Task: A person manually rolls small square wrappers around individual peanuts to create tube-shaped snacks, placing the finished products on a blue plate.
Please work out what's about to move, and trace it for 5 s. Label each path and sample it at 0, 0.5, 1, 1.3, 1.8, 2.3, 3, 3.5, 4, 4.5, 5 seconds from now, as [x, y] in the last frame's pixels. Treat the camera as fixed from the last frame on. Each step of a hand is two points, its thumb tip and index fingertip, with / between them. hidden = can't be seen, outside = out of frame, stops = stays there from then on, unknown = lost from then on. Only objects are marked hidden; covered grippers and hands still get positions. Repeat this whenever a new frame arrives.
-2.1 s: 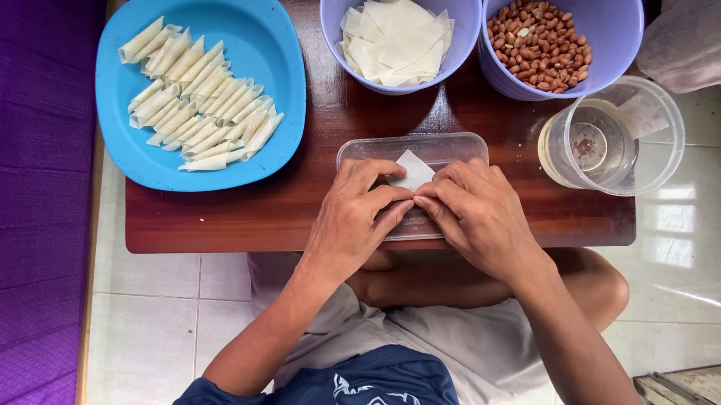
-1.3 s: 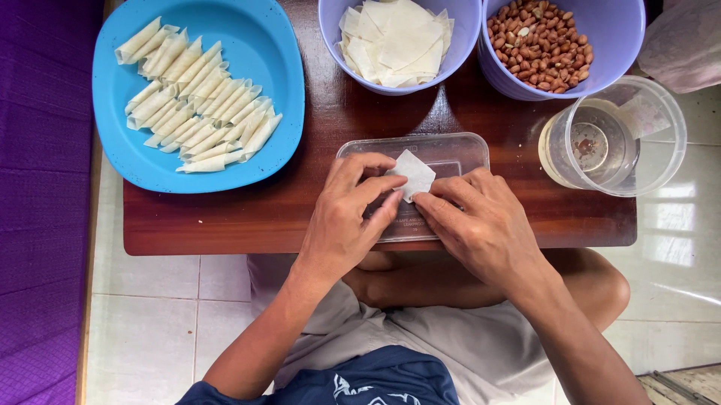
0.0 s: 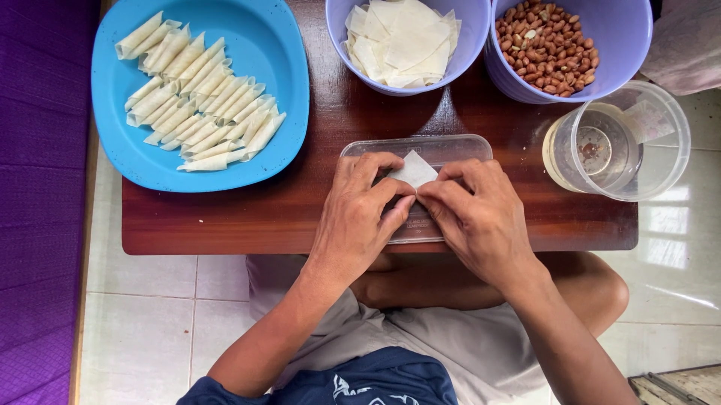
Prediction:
white square wrapper rolled into a tube: [413, 172] [414, 174] [413, 170] [412, 169] [410, 171] [408, 169] [414, 195] [413, 192] [408, 188] [408, 178] [417, 225]
left hand: [411, 198]/[409, 195] [397, 185]/[406, 171] [406, 191]/[406, 181] [410, 188]/[404, 183] [407, 188]/[401, 187] [404, 187]/[399, 181] [405, 206]/[399, 205] [404, 200]/[399, 197] [393, 199]/[391, 189] [387, 200]/[390, 183] [410, 239]/[415, 215]
right hand: [424, 190]/[425, 193] [429, 196]/[418, 190] [428, 198]/[415, 173] [423, 199]/[411, 171] [426, 202]/[414, 180] [424, 192]/[409, 172] [424, 212]/[413, 203] [420, 203]/[415, 192] [420, 198]/[415, 181] [424, 180]/[418, 176] [423, 226]/[410, 249]

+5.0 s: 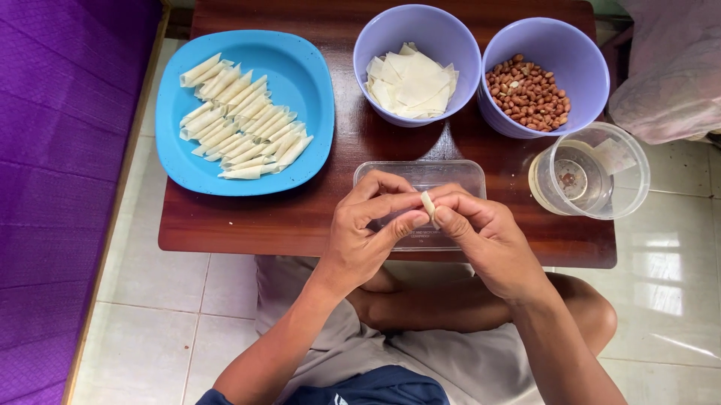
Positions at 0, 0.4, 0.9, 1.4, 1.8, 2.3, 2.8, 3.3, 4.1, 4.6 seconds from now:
white square wrapper rolled into a tube: [429, 207] [373, 206] [328, 222] [370, 210] [469, 194] [473, 211] [420, 220] [240, 138] [188, 99] [183, 87]
left hand: [424, 218]/[428, 198] [377, 217]/[376, 204] [328, 231]/[333, 216] [329, 194]/[361, 224] [420, 180]/[432, 223] [483, 187]/[489, 195] [399, 180]/[408, 185] [148, 141]/[161, 135] [157, 101]/[143, 74] [161, 103]/[149, 77]
right hand: [434, 208]/[423, 230] [384, 214]/[385, 213] [331, 237]/[331, 232] [366, 216]/[357, 209] [470, 199]/[452, 194] [477, 210]/[461, 218] [422, 223]/[411, 228] [256, 140]/[250, 140] [192, 86]/[201, 91] [194, 73]/[180, 71]

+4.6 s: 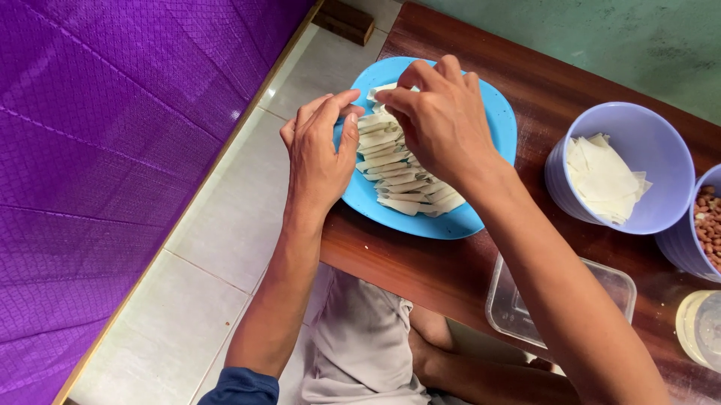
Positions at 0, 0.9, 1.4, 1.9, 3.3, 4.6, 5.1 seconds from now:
white square wrapper rolled into a tube: [377, 110] [481, 249] [578, 312] [574, 309] [563, 304] [563, 301] [561, 297]
left hand: [358, 120]/[357, 93] [460, 261]/[466, 248] [563, 324]/[571, 314] [563, 326]/[564, 320] [553, 327]/[558, 305] [557, 320]/[555, 311] [554, 316]/[553, 303]
right hand: [396, 102]/[383, 95] [511, 265]/[498, 244] [584, 338]/[599, 298] [579, 328]/[579, 318] [577, 331]/[569, 313] [565, 324]/[564, 312] [563, 325]/[561, 300]

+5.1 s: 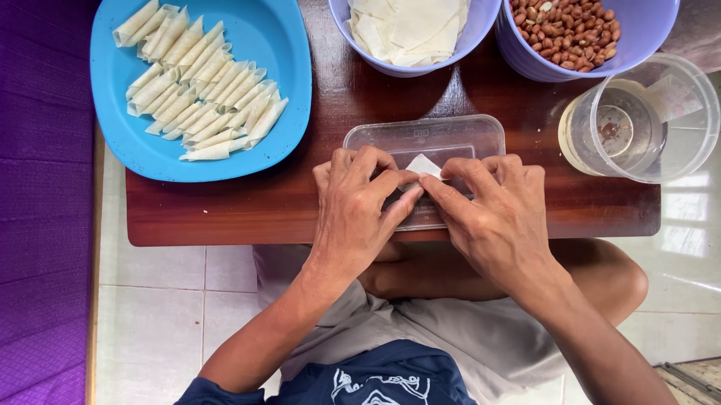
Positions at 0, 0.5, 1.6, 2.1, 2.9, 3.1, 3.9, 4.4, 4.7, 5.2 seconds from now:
white square wrapper rolled into a tube: [422, 169] [424, 171] [423, 167] [406, 174] [319, 229] [302, 230] [275, 261] [246, 245] [243, 225] [233, 202]
left hand: [419, 192]/[415, 179] [419, 191]/[413, 176] [403, 171]/[404, 154] [388, 173]/[387, 153] [312, 248]/[304, 236] [303, 251]/[285, 237] [272, 272]/[272, 259] [259, 252]/[249, 247] [253, 238]/[248, 224] [219, 221]/[218, 216]
right hand: [437, 196]/[423, 171] [441, 194]/[427, 171] [434, 187]/[423, 163] [423, 184]/[414, 174] [339, 231]/[335, 230] [328, 245]/[311, 234] [298, 259]/[289, 260] [270, 266]/[257, 250] [276, 240]/[254, 225] [266, 207]/[246, 195]

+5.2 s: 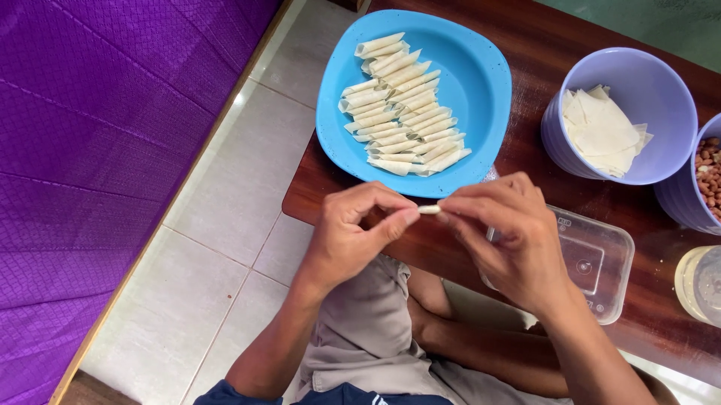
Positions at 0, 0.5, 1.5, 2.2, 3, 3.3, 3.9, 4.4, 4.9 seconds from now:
white square wrapper rolled into a tube: [428, 209] [398, 145] [401, 147] [401, 148] hidden hidden hidden hidden hidden
thin white wrapper sheet: hidden hidden hidden hidden hidden hidden [630, 127] [651, 122] [645, 109]
left hand: [413, 220]/[414, 215] [392, 150]/[394, 141] [393, 149]/[397, 144] [395, 149]/[396, 144] [592, 107]/[604, 98] [652, 82]/[658, 75] [597, 112]/[620, 100] [664, 109]/[667, 105] [656, 91]/[650, 97]
right hand: [446, 225]/[440, 208] [414, 151]/[410, 147] [421, 144]/[419, 144] [419, 149]/[415, 148] [659, 128]/[662, 103] [610, 146]/[615, 122] [679, 123]/[675, 111] [679, 123]/[673, 118] [714, 107]/[716, 85]

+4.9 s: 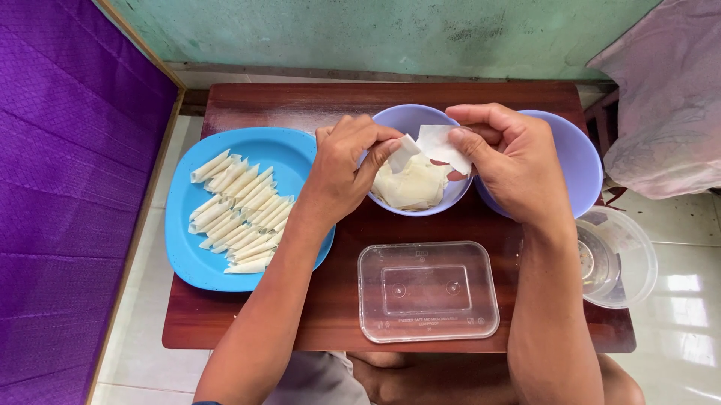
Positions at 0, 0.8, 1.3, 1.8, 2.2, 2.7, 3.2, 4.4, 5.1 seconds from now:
thin white wrapper sheet: hidden hidden [420, 169] [414, 167] [412, 168] [418, 157] [447, 262] [425, 283] [428, 284]
thin white wrapper sheet: [402, 153] [399, 153] [382, 137] [378, 154] [374, 168] hidden hidden hidden hidden
left hand: [399, 140]/[404, 142] [397, 139]/[411, 120] [391, 135]/[391, 104] [396, 154]/[395, 125] [420, 167]/[415, 117] [406, 147]/[411, 140] [429, 172]/[432, 162] [414, 293]/[411, 284] [432, 209]/[458, 180]
right hand: [454, 131]/[452, 112] [419, 136]/[420, 103] [422, 156]/[417, 139] [432, 154]/[423, 152] [428, 156]/[416, 137] [439, 154]/[434, 126] [466, 246]/[455, 250] [440, 297]/[438, 288] [495, 190]/[488, 163]

